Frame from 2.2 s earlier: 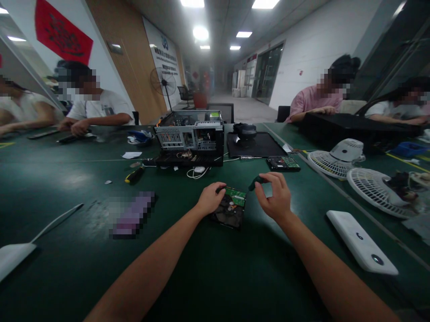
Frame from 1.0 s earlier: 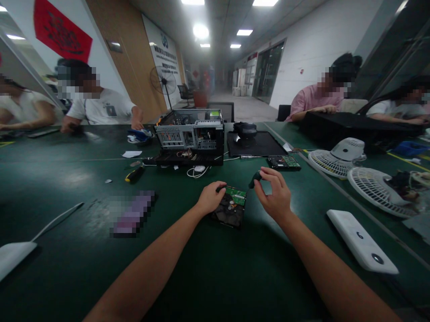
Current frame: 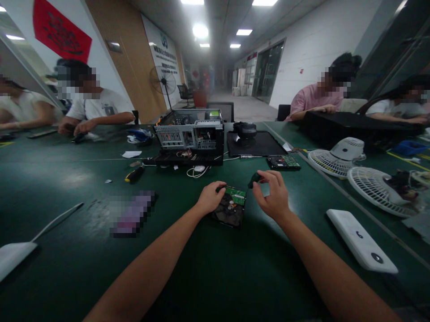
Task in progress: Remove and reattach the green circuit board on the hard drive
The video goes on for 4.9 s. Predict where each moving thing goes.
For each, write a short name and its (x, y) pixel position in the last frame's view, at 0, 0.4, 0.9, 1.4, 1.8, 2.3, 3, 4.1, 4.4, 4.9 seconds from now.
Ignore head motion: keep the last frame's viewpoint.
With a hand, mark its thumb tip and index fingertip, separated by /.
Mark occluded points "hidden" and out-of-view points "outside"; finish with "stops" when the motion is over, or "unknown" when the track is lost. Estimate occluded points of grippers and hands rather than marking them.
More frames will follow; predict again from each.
dark green handled screwdriver: (254, 181) (255, 181) (254, 181) (256, 182) (276, 171) hidden hidden hidden hidden (267, 182)
right hand: (256, 184)/(258, 172) (254, 184)/(261, 173) (254, 184)/(259, 173) (251, 185)/(254, 173) (272, 175)/(276, 162) (256, 189)/(254, 187) (259, 189)/(260, 191) (241, 197)/(241, 197) (240, 199)/(240, 200) (261, 179)/(259, 175)

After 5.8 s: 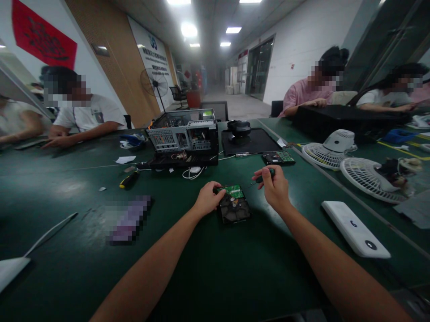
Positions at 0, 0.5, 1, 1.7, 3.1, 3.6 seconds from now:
dark green handled screwdriver: (261, 179) (253, 181) (251, 181) (247, 182) (248, 178) (248, 176)
left hand: (225, 190)/(222, 187) (224, 190)/(222, 186) (223, 190)/(222, 186) (223, 190)/(221, 186) (218, 184)/(222, 184) (218, 183)/(221, 183)
right hand: (264, 168)/(263, 168) (248, 180)/(249, 172) (246, 182)/(248, 173) (251, 176)/(246, 172) (254, 174)/(247, 174) (253, 172)/(246, 172)

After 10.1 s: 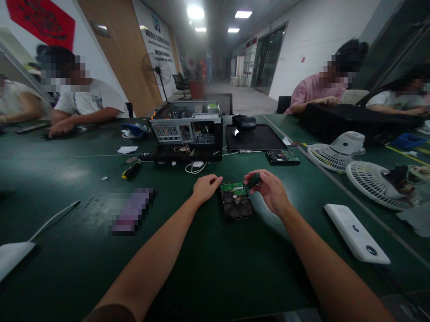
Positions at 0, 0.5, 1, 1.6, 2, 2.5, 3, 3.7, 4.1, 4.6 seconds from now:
right hand: (261, 172)/(252, 172) (259, 175)/(251, 175) (259, 175)/(249, 173) (261, 176)/(250, 179) (256, 178)/(248, 182) (255, 176)/(250, 181) (257, 174)/(247, 179) (253, 176)/(250, 179) (256, 176)/(249, 180) (255, 175)/(247, 178)

